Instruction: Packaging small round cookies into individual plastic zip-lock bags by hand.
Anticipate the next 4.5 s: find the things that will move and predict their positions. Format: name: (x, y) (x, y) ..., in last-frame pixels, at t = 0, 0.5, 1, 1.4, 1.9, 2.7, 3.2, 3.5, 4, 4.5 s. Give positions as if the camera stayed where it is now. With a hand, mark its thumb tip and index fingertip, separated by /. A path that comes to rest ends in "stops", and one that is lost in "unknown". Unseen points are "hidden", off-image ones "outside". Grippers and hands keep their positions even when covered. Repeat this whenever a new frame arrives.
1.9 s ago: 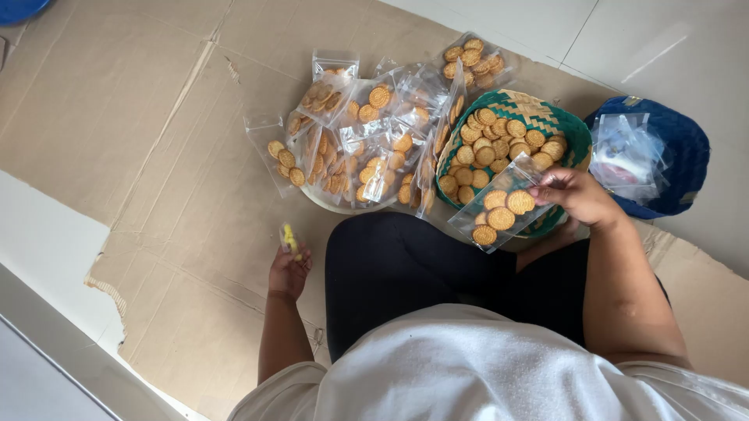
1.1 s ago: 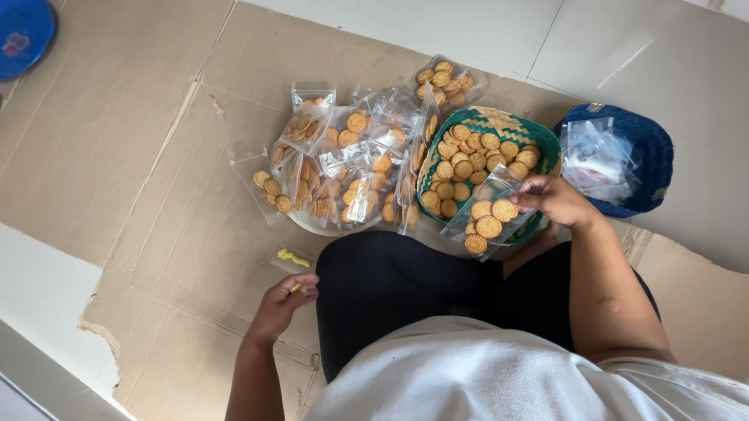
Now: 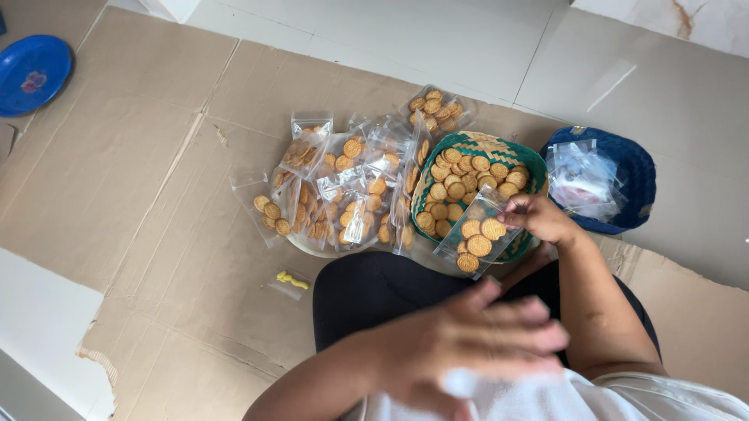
clear zip bag filled with cookies: (480, 234) (483, 253) (473, 270) (450, 251) (450, 262) (456, 272) stops
left hand: (494, 383)/(541, 351) (373, 305)/(362, 270) (476, 259)/(479, 250) (453, 249)/(452, 228) (453, 247)/(453, 238) (454, 238)/(453, 236) (434, 230)/(440, 236) (453, 238)/(452, 235) (441, 232)/(441, 228) (439, 229)/(441, 235)
right hand: (499, 220)/(505, 221) (497, 237)/(506, 234) (483, 246)/(490, 229) (453, 230)/(455, 227) (457, 228)/(459, 229) (446, 236)/(452, 234) (455, 224)/(457, 231) (443, 234)/(450, 236) (452, 227)/(454, 231) (449, 231)/(458, 232)

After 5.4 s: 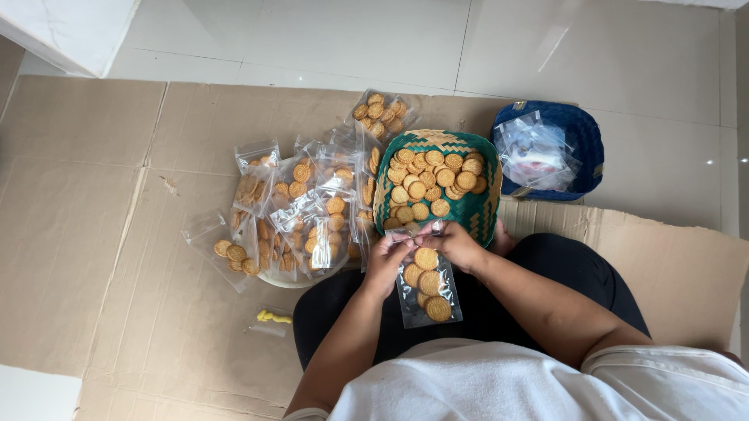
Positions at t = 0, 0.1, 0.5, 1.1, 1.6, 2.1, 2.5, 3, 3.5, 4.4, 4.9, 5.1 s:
clear zip bag filled with cookies: (424, 275) (423, 271) (430, 269) (431, 267) (428, 265) (432, 273) (431, 270) (430, 266) (431, 266) (409, 230) stops
left hand: (411, 240)/(409, 235) (409, 237)/(408, 233) (411, 238)/(408, 234) (410, 240)/(409, 239) (397, 231)/(407, 238) (424, 245)/(421, 241) (411, 237)/(416, 240) (405, 237)/(410, 239) (406, 237)/(411, 239) (419, 248)/(407, 228) stops
right hand: (409, 242)/(413, 235) (409, 239)/(415, 233) (410, 233)/(418, 234) (412, 229)/(419, 234) (417, 221)/(424, 231) (410, 237)/(426, 240) (413, 231)/(425, 239) (419, 227)/(424, 230) (415, 227)/(424, 230) (412, 236)/(422, 232) stops

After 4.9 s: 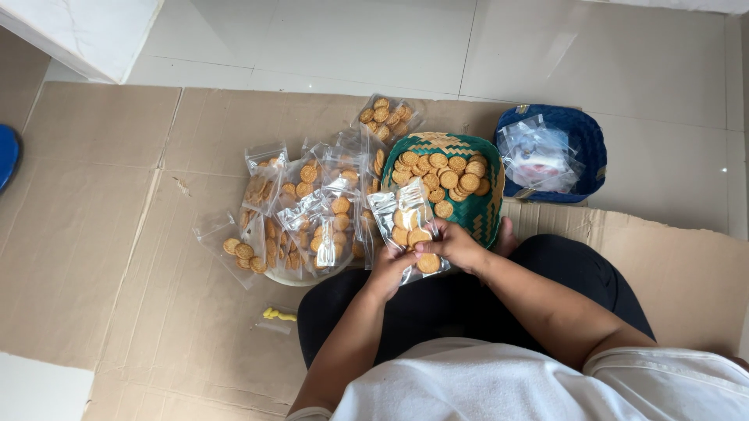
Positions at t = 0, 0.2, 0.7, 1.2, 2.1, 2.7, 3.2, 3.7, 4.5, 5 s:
clear zip bag filled with cookies: (408, 232) (409, 229) (410, 231) (398, 224) (422, 243) (455, 127) (377, 100) (381, 126) (399, 128) (399, 128)
clear plastic zip bag: hidden hidden hidden hidden hidden hidden hidden hidden (540, 159) (503, 147)
left hand: (423, 247)/(419, 236) (421, 244)/(419, 235) (423, 253)/(420, 233) (415, 251)/(410, 230) (422, 240)/(425, 243) (443, 259)/(447, 245) (438, 264)/(448, 251) (436, 267)/(446, 253) (442, 272)/(448, 256) (422, 251)/(432, 246)
right hand: (412, 244)/(417, 235) (415, 239)/(424, 235) (425, 227)/(424, 229) (425, 248)/(429, 243) (428, 228)/(430, 231) (475, 123)/(470, 117) (406, 91)/(396, 88) (391, 126)/(381, 124) (515, 177)/(553, 155) (533, 170)/(521, 156)

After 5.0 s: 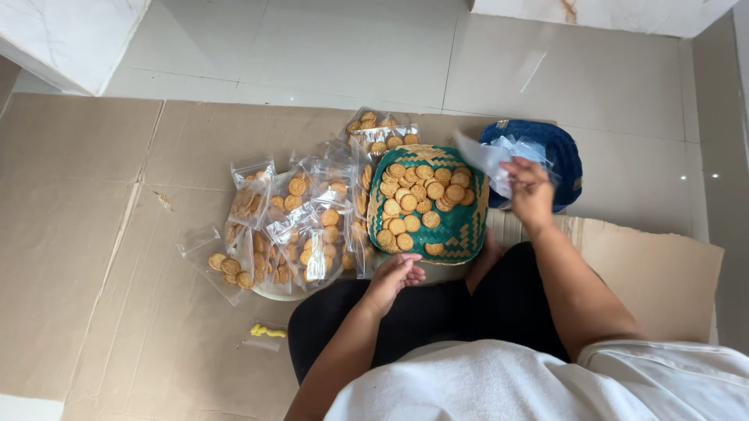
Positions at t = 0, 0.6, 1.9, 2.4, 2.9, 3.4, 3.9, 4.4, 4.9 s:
clear plastic zip bag: (486, 159) (397, 281) (396, 289) (395, 290) (395, 291) stops
left hand: (411, 261)/(420, 256) (379, 247)/(406, 245) (384, 251)/(417, 246) (380, 255)/(418, 249) (378, 256)/(417, 248) (381, 261)/(420, 248) (380, 261)/(418, 251) (382, 262)/(419, 251) (395, 268)/(423, 254)
right hand: (515, 180)/(502, 167) (433, 283)/(407, 281) (407, 256)/(402, 238) (405, 256)/(401, 240) (407, 259)/(403, 243) (406, 259)/(405, 240) (404, 258)/(400, 246) (405, 258)/(401, 246) (412, 264)/(423, 260)

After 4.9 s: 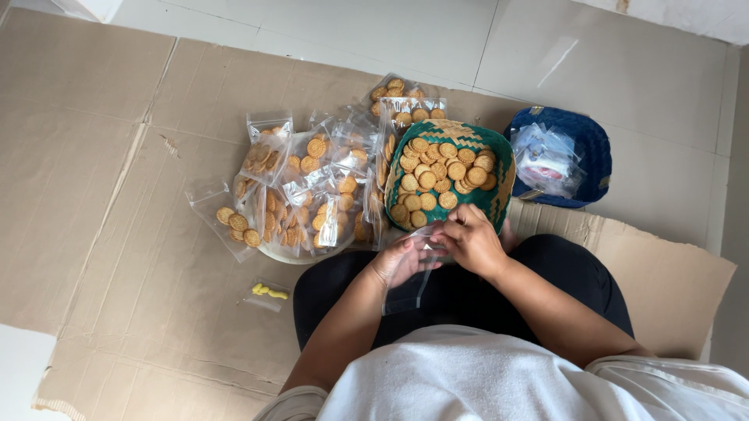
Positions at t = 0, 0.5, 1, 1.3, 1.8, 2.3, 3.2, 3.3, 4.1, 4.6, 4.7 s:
clear plastic zip bag: (411, 268) (426, 265) (417, 241) (405, 236) (408, 238) (411, 243) (411, 246) stops
small round cookie: hidden hidden hidden hidden hidden (438, 190) (409, 275) (409, 276) stops
small round cookie: hidden hidden hidden hidden hidden hidden hidden hidden (440, 184) (437, 198) (440, 205)
left hand: (412, 240)/(439, 230) (430, 266)/(449, 237) (410, 229)/(424, 222) (390, 224)/(407, 217) (399, 224)/(413, 222) (406, 227)/(417, 226) (415, 253)/(419, 228) stops
right hand: (432, 238)/(443, 235) (458, 258)/(462, 253) (442, 221)/(440, 214) (430, 208)/(429, 203) (428, 228)/(431, 222) (444, 193)/(445, 181) (439, 188)/(437, 188) (439, 198)/(440, 194) (441, 185)/(448, 171) (436, 197)/(434, 187) (440, 199)/(437, 192)

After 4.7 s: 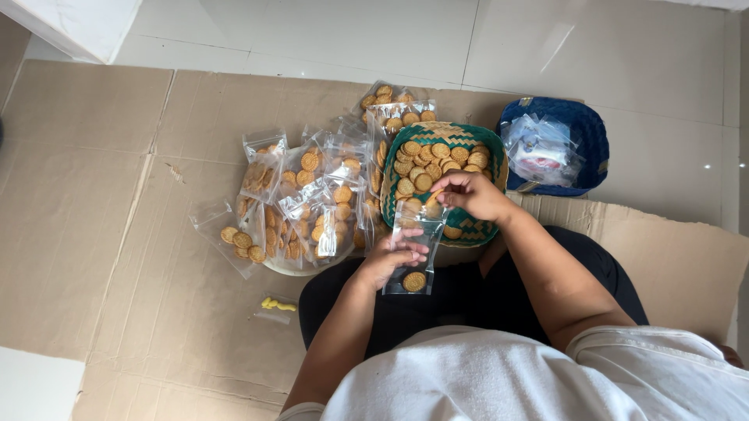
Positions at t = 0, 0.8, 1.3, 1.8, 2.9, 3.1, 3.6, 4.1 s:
clear plastic zip bag: (414, 249) (414, 220) (426, 226) (413, 212) (421, 214) (422, 214) (418, 211) (429, 244)
small round cookie: (413, 282) (410, 253) (415, 255) (407, 243) (409, 246) (409, 246) (408, 242) (433, 282)
small round cookie: (435, 203) (407, 230) (416, 231) (403, 220) (407, 221) (407, 223) (406, 219) (427, 255)
small round cookie: hidden hidden hidden hidden (449, 175) (459, 161) (464, 159) hidden
left hand: (417, 256)/(422, 231) (399, 230)/(400, 214) (415, 250)/(412, 232) (407, 239)/(401, 225) (411, 241)/(403, 222) (411, 241)/(403, 221) (409, 238)/(402, 219) (365, 228)/(426, 227)
right hand: (435, 198)/(431, 191) (435, 205)/(437, 197) (450, 209)/(438, 207) (437, 213)/(423, 200) (456, 170)/(461, 161) (465, 161)/(470, 151) (469, 162)/(464, 158) (444, 192)/(444, 194)

